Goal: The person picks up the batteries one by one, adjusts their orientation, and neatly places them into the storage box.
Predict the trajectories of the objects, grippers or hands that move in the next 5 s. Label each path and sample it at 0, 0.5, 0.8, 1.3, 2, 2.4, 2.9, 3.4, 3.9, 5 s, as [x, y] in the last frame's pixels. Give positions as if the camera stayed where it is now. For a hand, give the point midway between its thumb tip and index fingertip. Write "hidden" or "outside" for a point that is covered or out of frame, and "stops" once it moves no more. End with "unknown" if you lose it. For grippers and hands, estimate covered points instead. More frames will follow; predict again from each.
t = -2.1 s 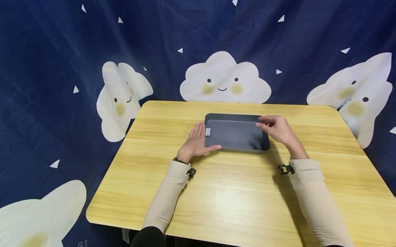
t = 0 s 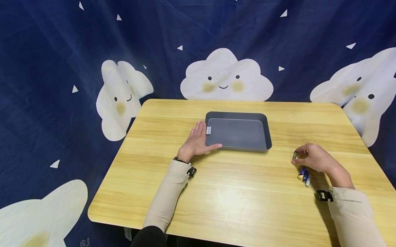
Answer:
small dark green battery: [295, 156] [292, 152] [288, 148] [282, 143] [268, 137] [257, 132] [245, 129] [234, 128] [225, 128] [215, 130]
right hand: [293, 159] [291, 153] [288, 149] [282, 144] [267, 138] [256, 134] [244, 130] [233, 129] [223, 129] [214, 130]

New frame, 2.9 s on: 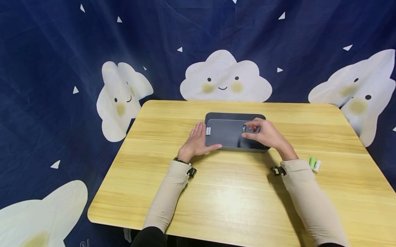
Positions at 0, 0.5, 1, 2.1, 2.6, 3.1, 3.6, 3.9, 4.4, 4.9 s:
small dark green battery: [244, 129] [234, 128] [224, 129] [214, 130] stops
right hand: [243, 130] [232, 130] [223, 129] [214, 131] [212, 132] [211, 131] [210, 131] [210, 130] [216, 130] [233, 125]

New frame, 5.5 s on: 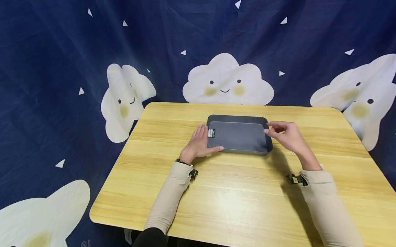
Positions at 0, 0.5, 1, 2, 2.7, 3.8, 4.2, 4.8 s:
lime green battery: [314, 167] [314, 167] [314, 167] [314, 165] [314, 165] [308, 153] [300, 148] [287, 141]
right hand: [266, 128] [294, 134] [308, 147] [311, 165] [311, 167] [305, 154] [298, 149] [286, 142]

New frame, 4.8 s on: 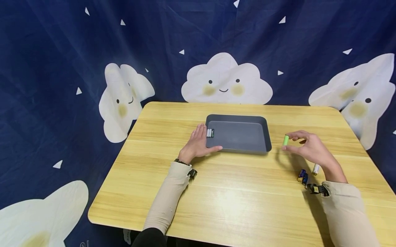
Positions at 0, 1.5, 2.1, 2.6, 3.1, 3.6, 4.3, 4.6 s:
lime green battery: [286, 141] [243, 130] [230, 130] [223, 131] [219, 133] [217, 133] stops
right hand: [284, 142] [242, 131] [229, 130] [221, 132] [217, 133] [215, 133] stops

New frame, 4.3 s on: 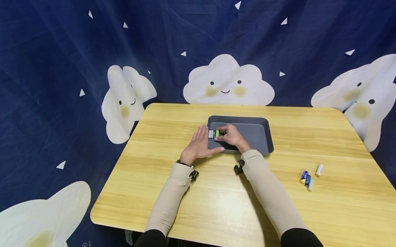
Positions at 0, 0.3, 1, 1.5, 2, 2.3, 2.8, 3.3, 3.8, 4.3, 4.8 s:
white battery: [319, 170] [319, 170] [319, 170] [319, 170] [319, 170] [319, 170] [319, 170] [319, 170] [319, 169] [319, 166] [310, 157]
right hand: [215, 134] [215, 134] [223, 129] [248, 127] [281, 132] [297, 136] [315, 149] [318, 166] [318, 172] [318, 169] [309, 158]

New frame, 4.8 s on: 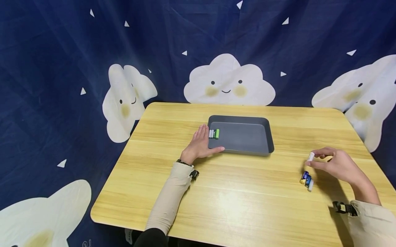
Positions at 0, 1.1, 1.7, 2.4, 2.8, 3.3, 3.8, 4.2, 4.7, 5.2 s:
white battery: [311, 157] [274, 140] [252, 129] [232, 127] [226, 128] [223, 132] [221, 133] stops
right hand: [310, 159] [271, 141] [249, 131] [230, 128] [224, 130] [221, 133] [219, 133] [219, 134] [219, 133] [225, 128]

